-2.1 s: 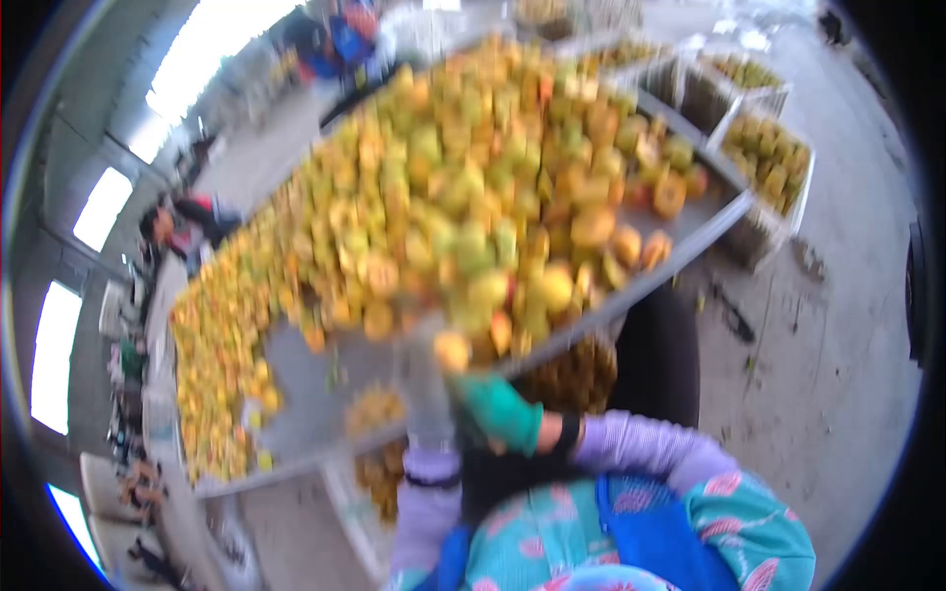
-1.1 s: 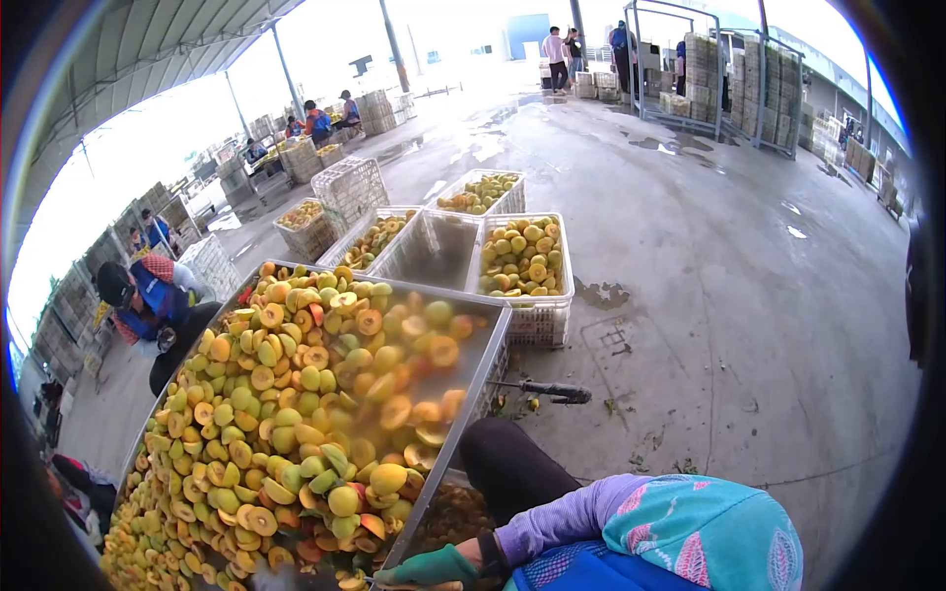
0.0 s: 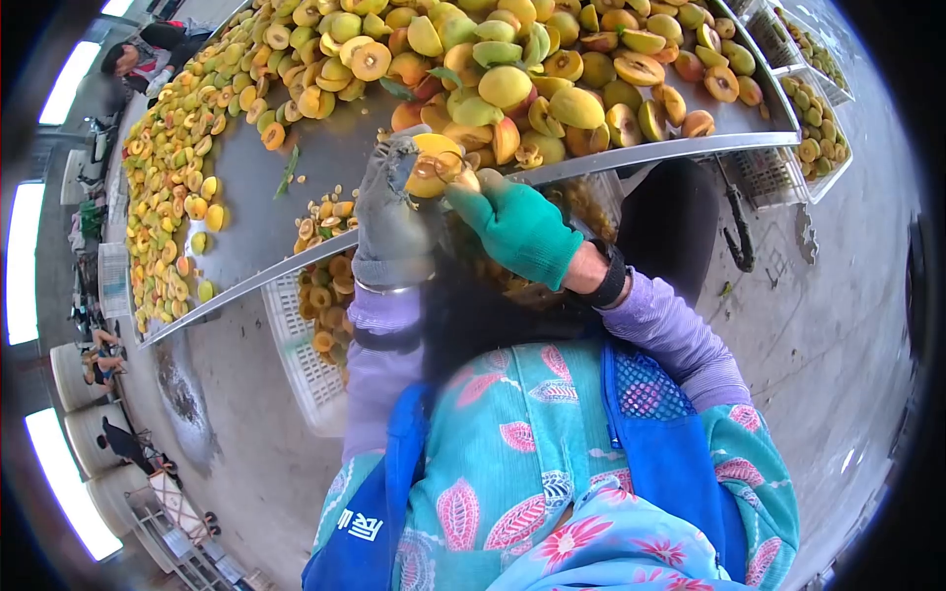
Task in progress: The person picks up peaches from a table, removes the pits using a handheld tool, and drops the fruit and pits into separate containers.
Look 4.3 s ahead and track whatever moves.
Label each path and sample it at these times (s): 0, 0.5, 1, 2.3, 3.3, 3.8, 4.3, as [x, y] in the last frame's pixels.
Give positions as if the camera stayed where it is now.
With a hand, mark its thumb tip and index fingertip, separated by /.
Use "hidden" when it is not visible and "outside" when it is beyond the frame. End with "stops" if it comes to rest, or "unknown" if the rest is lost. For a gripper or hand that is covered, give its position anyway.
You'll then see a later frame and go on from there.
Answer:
wooden-handled pitting tool: [463, 180] [463, 180] [469, 182] [485, 244] [520, 231] [455, 177] [466, 177]
yellow peach half: [433, 164] [451, 158] [460, 159] [473, 158] hidden hidden hidden
yellow peach half: hidden hidden hidden hidden hidden [421, 159] [448, 161]
left hand: [440, 163]/[433, 138] [418, 139]/[430, 139] [439, 131]/[441, 136] [475, 120]/[487, 140] [412, 131]/[409, 106] [387, 131]/[428, 109] [411, 136]/[438, 119]
right hand: [456, 191]/[472, 200] [449, 188]/[454, 204] [456, 181]/[443, 213] [462, 176]/[451, 219] [508, 168]/[496, 209] [441, 198]/[458, 196] [454, 182]/[461, 204]

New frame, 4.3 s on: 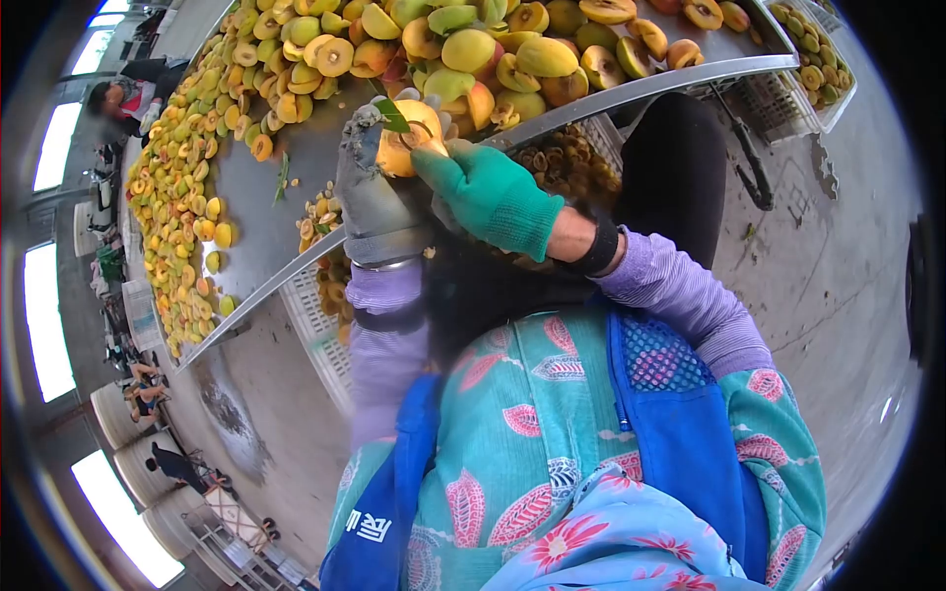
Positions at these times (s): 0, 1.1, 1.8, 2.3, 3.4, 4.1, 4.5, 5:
wooden-handled pitting tool: [432, 149] [490, 235] [428, 170] [443, 163] [474, 221] [517, 118] [471, 137] [492, 206]
yellow peach half: [408, 137] [349, 224] hidden hidden hidden hidden hidden hidden
yellow peach half: hidden hidden [411, 153] [432, 144] [435, 146] hidden hidden hidden
yellow peach half: hidden hidden hidden hidden hidden [437, 76] [443, 128] [456, 120]
left hand: [364, 121]/[390, 99] [346, 208]/[367, 182] [374, 132]/[401, 120] [388, 126]/[420, 113] [426, 114]/[451, 119] [433, 64]/[436, 47] [451, 114]/[441, 94] [425, 85]/[459, 92]
right hand: [417, 157]/[435, 178] [460, 180]/[476, 239] [418, 177]/[430, 203] [430, 169]/[443, 187] [431, 162]/[433, 210] [507, 121]/[506, 142] [461, 148]/[485, 152] [448, 140]/[448, 187]

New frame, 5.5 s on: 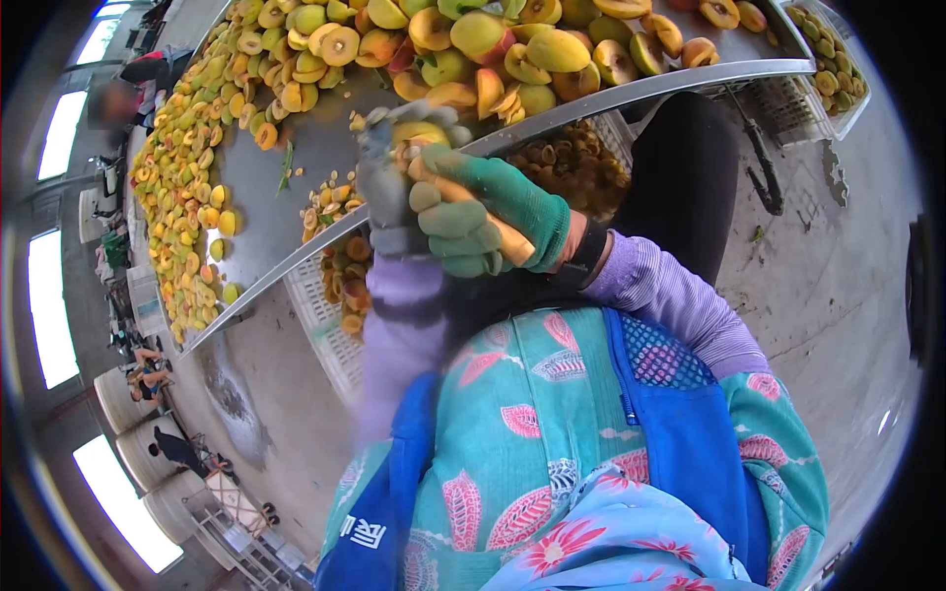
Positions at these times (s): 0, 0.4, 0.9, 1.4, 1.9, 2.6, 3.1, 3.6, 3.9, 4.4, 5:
wooden-handled pitting tool: [470, 207] [514, 197] [457, 142] [482, 210] [458, 218] [450, 89] [438, 128] [448, 152] [483, 198] [479, 205] [520, 209]
orange peach half: [451, 98] [451, 98] [438, 130] [445, 121] [376, 181] hidden hidden hidden hidden hidden hidden
yellow peach half: hidden hidden hidden hidden hidden [395, 65] [421, 111] [447, 128] [436, 109] [439, 122] hidden
left hand: [370, 118]/[417, 111] [443, 100]/[428, 81] [410, 107]/[440, 96] [407, 96]/[442, 92] [348, 167]/[374, 151] [413, 66]/[405, 46] [380, 101]/[402, 85] [433, 99]/[445, 93] [403, 85]/[438, 81] [408, 94]/[455, 101] [385, 99]/[361, 98]
right hand: [437, 149]/[435, 198] [491, 135]/[477, 175] [444, 164]/[470, 156] [438, 153]/[446, 196] [440, 172]/[444, 221] [439, 103]/[469, 108] [426, 147]/[446, 152] [427, 171]/[434, 176] [448, 127]/[450, 176] [441, 139]/[446, 183] [494, 153]/[490, 193]

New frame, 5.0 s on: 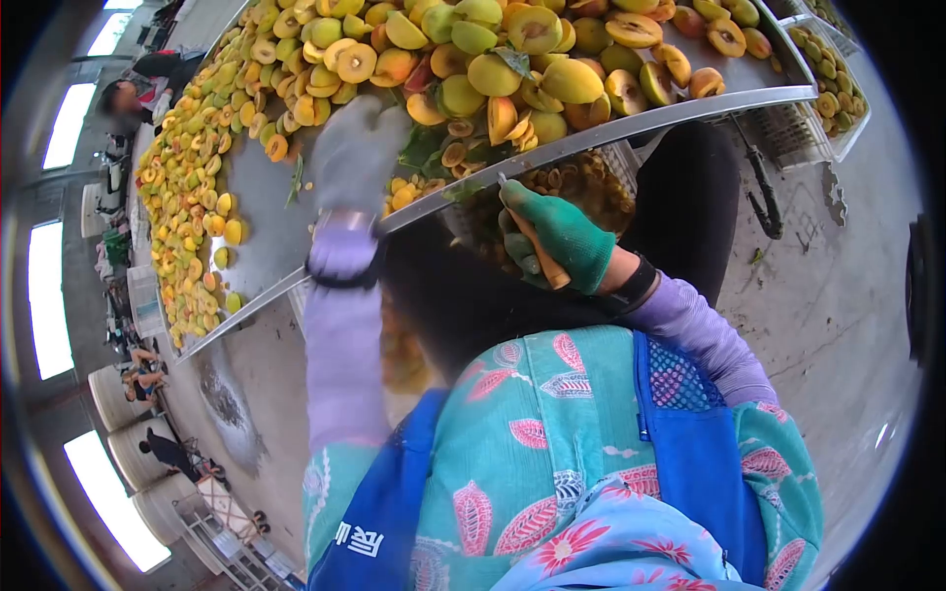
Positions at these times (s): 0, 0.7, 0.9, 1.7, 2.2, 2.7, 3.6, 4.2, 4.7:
wooden-handled pitting tool: [532, 236] [481, 140] [457, 166] [472, 178] [497, 241] [542, 257] [478, 154] [481, 161] [502, 183]
orange peach half: [424, 108] [426, 128] [442, 151] [465, 151] [471, 154] hidden hidden hidden hidden
yellow peach half: hidden hidden hidden hidden hidden [453, 107] [462, 145] [476, 142] [506, 109]
left hand: [404, 122]/[378, 118] [443, 136]/[445, 113] [421, 129]/[442, 115] [422, 130]/[445, 116] [437, 107]/[480, 126] [359, 193]/[345, 183] [448, 125]/[454, 107] [462, 128]/[471, 109] [489, 63]/[503, 85]
right hand: [510, 181]/[504, 220] [474, 148]/[489, 158] [454, 179]/[475, 180] [460, 185]/[467, 198] [470, 170]/[467, 220] [520, 203]/[513, 240] [466, 174]/[475, 163] [463, 176]/[460, 197] [475, 114]/[460, 156]

